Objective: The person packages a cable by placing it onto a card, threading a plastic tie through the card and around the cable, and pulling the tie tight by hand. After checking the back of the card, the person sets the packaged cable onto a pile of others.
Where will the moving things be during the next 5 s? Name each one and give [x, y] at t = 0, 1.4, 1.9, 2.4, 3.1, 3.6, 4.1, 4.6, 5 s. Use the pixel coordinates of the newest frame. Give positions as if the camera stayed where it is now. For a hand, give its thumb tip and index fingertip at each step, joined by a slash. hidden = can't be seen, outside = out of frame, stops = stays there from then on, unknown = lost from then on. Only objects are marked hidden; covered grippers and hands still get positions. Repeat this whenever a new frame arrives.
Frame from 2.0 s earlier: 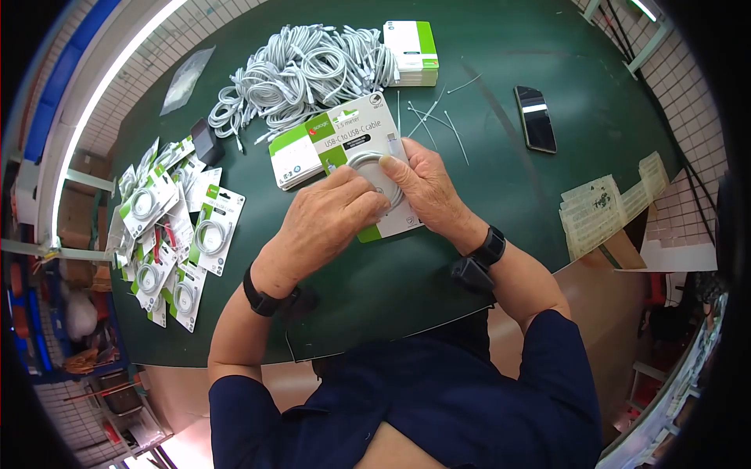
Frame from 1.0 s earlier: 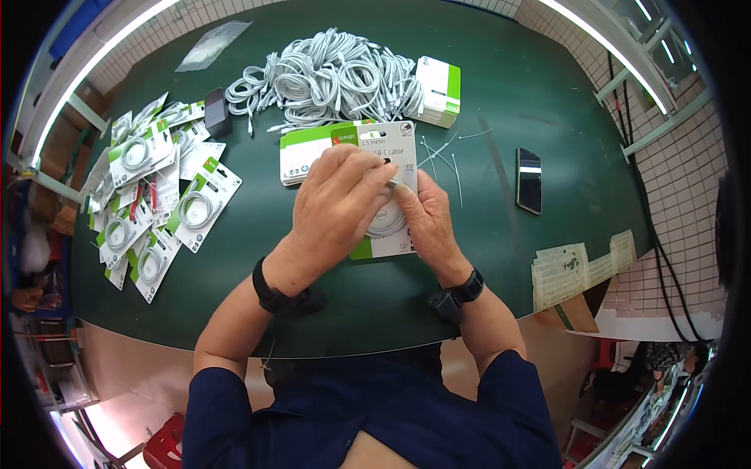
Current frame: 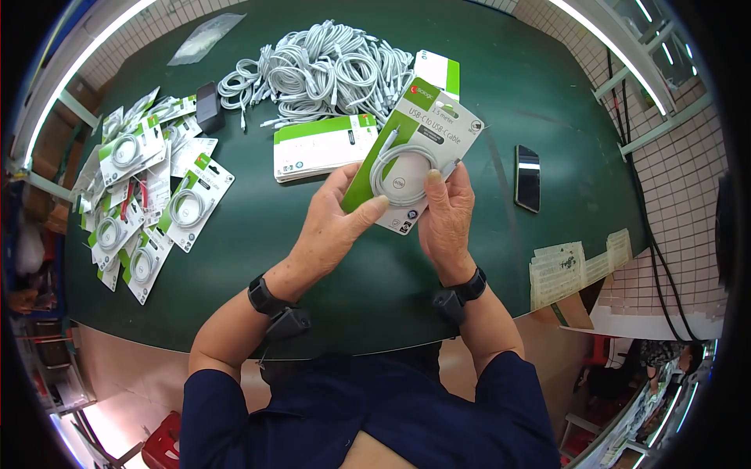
green and white card with coiled white cable: [413, 158] [365, 210] [339, 182] [340, 187] [321, 177] [340, 171] stops
white plastic zip tie: hidden hidden [396, 178] [388, 179] [413, 177] [411, 182] [395, 210] [387, 205] [392, 215]
left hand: [382, 198]/[365, 162] [359, 213]/[358, 192] [334, 185]/[334, 163] [339, 188]/[335, 172] [325, 197]/[324, 166] [342, 191]/[347, 171] [344, 202]/[336, 191] [343, 199]/[337, 190] [337, 199]/[333, 195]
right hand: [433, 172]/[425, 150] [384, 215]/[388, 193] [413, 186]/[417, 175] [391, 180]/[398, 178] [410, 182]/[408, 178] [414, 176]/[412, 170] [399, 214]/[389, 204] [395, 211]/[385, 202] [396, 218]/[387, 211]

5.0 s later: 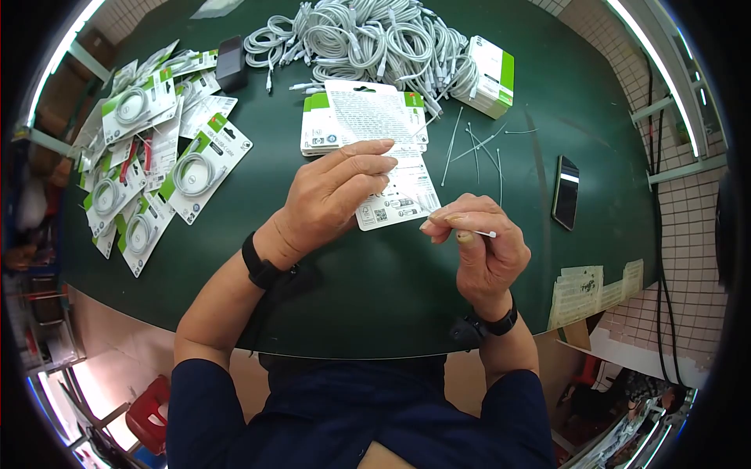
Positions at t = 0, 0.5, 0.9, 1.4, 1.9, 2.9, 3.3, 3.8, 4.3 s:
green and white card with coiled white cable: [381, 156] [378, 154] [380, 154] [379, 153] [384, 162] [407, 226] [413, 233] [424, 224] [408, 203]
white plastic zip tie: [455, 225] [447, 222] [447, 221] [443, 219] [423, 215] [446, 219] [422, 222] [435, 217] [416, 225]
left hand: [379, 188]/[378, 184] [378, 186]/[375, 181] [380, 191]/[377, 185] [385, 195]/[375, 186] [395, 206]/[384, 196] [391, 178]/[407, 170] [406, 197]/[418, 179] [419, 223]/[422, 183] [398, 190]/[401, 156]
right hand: [460, 230]/[449, 218] [451, 225]/[441, 212] [451, 224]/[439, 213] [448, 222]/[435, 212] [425, 221]/[426, 212] [446, 221]/[462, 209] [426, 220]/[430, 224] [431, 212]/[450, 217] [400, 253]/[426, 254]

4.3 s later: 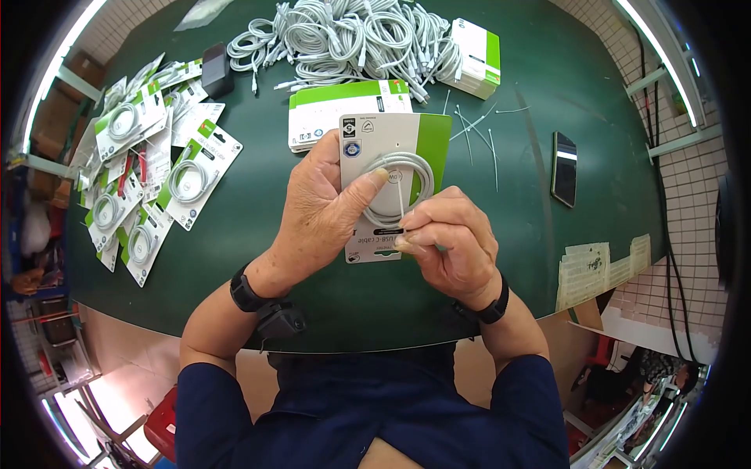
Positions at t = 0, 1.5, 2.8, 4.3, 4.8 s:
green and white card with coiled white cable: [392, 188] [408, 212] [406, 210] [402, 208] [421, 229]
white plastic zip tie: [401, 209] [436, 172] [421, 200] [413, 197] [430, 224]
left hand: [380, 175]/[381, 141] [403, 199]/[405, 171] [400, 196]/[401, 165] [406, 202]/[401, 174] [417, 233]/[415, 205]
right hand: [388, 239]/[414, 238] [428, 179]/[439, 171] [423, 206]/[425, 206] [428, 187]/[429, 178] [434, 188]/[424, 192]

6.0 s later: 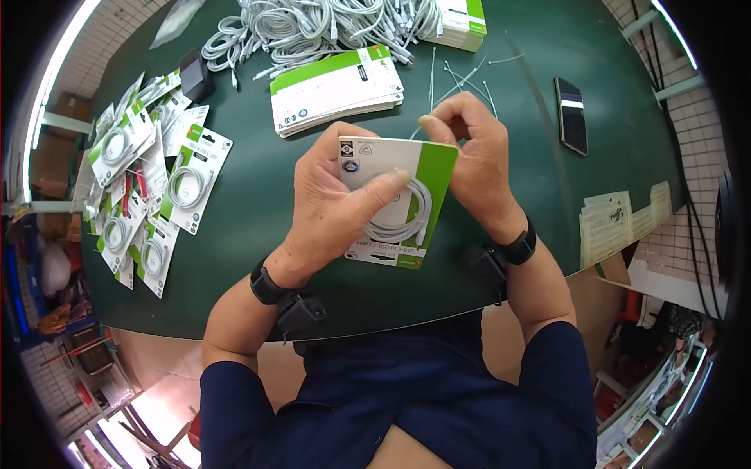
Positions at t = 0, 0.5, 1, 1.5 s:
green and white card with coiled white cable: [393, 202] [392, 159] [424, 139] [442, 139]
white plastic zip tie: [412, 137] [392, 115] [414, 100] hidden
left hand: [406, 181]/[386, 152] [376, 134]/[330, 89] [414, 186]/[430, 164] [421, 161]/[439, 149]
right hand: [422, 122]/[432, 118] [410, 130]/[398, 118] [440, 111]/[424, 99] [447, 104]/[443, 101]

